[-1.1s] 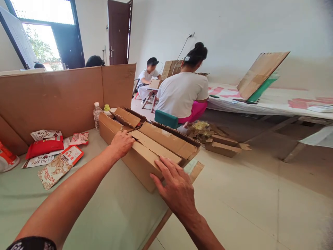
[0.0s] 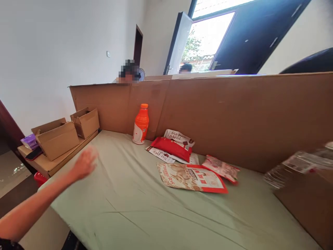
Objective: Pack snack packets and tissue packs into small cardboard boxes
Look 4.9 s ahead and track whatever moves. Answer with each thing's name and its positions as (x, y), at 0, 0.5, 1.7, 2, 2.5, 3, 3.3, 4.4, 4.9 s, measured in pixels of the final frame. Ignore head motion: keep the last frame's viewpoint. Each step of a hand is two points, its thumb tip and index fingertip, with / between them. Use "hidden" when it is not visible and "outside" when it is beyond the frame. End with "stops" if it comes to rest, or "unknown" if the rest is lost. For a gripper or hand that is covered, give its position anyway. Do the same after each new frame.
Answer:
small cardboard box with clear tape: (57, 139) (70, 135) (148, 166) (147, 165) (146, 171) stops
Three Squirrels snack pouch: (191, 178) (191, 178) (196, 169) (196, 170) (214, 222) outside outside outside outside
left hand: (93, 163)/(97, 155) (72, 133)/(72, 136) (135, 173)/(142, 181) (134, 175)/(142, 182) (142, 209)/(155, 213) (154, 241)/(167, 225) (176, 248)/(174, 215) outside (190, 243)/(201, 245)

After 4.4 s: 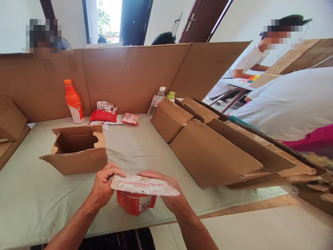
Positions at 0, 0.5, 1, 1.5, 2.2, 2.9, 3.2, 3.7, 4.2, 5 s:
Three Squirrels snack pouch: (140, 192) (136, 192) (137, 192) (139, 192) (130, 187) (129, 192) (124, 193) (124, 199) (137, 181) (126, 114)
left hand: (128, 177)/(126, 179) (114, 182)/(119, 178) (114, 181)/(118, 182) (115, 187)/(119, 186) (109, 179)/(113, 179) (111, 187)/(114, 185) (108, 188)/(111, 185) (107, 189)/(111, 190) (86, 179)/(89, 170) (68, 170)/(73, 168)
right hand: (149, 184)/(139, 177) (144, 181)/(143, 183) (146, 178)/(145, 182) (145, 177)/(146, 182) (149, 186)/(136, 175) (147, 189)/(134, 175) (134, 187)/(129, 177) (130, 186)/(126, 180) (149, 170)/(148, 167) (137, 107)/(148, 103)

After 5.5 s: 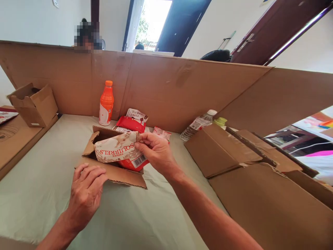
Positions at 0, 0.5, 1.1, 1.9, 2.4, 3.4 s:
small cardboard box with clear tape: (112, 160) (111, 160) (111, 160) (116, 159) (115, 156) (116, 153)
Three Squirrels snack pouch: (124, 151) (123, 145) (122, 146) (119, 155) (112, 157) (124, 161)
left hand: (98, 178)/(108, 177) (100, 177)/(109, 177) (100, 178)/(109, 179) (105, 175)/(114, 177) (103, 174)/(114, 176) (100, 165)/(111, 164)
right hand: (134, 142)/(135, 142) (139, 137)/(138, 139) (138, 140)/(130, 144) (125, 149)/(121, 154) (115, 154)/(111, 157) (148, 148)/(139, 148)

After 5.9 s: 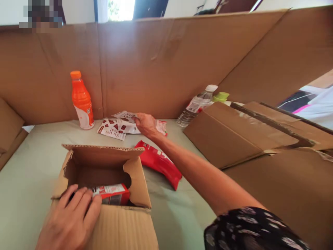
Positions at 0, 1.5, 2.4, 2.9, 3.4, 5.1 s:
small cardboard box with clear tape: (103, 191) (100, 196) (98, 188) (97, 188) (95, 191) hidden
small pink snack packet: (161, 127) hidden (98, 182) stops
white Super Meal packet: (127, 121) hidden hidden hidden hidden (80, 182)
left hand: (81, 228)/(100, 202) (88, 239)/(101, 209) (81, 230)/(94, 193) (79, 220)/(95, 188) (74, 218)/(94, 188) unknown

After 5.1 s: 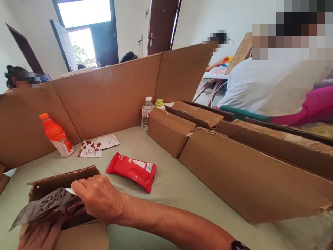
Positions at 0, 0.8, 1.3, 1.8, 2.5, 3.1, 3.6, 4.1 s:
small cardboard box with clear tape: hidden hidden (73, 208) (66, 216) (71, 211) (70, 214) (66, 219) (71, 213)
white Super Meal packet: (49, 207) (57, 204) (67, 196) (62, 205) stops
right hand: (82, 195)/(77, 194) (84, 200)/(84, 198) (85, 196)/(87, 196) (95, 193)/(91, 200) (93, 201)/(100, 203) (88, 204)/(99, 204) (93, 196)/(91, 196) (101, 180)/(97, 170)

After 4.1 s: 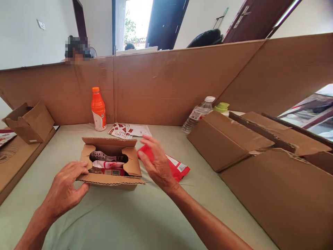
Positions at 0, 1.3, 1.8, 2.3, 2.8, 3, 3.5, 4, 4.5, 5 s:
small cardboard box with clear tape: (111, 164) (100, 163) (88, 179) (193, 227) (285, 247) (252, 211) (199, 176) (195, 141) (196, 135) (198, 136)
right hand: (140, 151)/(137, 142) (120, 182)/(120, 155) (109, 219)/(107, 179) outside/(246, 239) outside outside (228, 213)/(256, 189) (202, 152)/(221, 141) (208, 159)/(228, 144) (195, 178)/(191, 168)

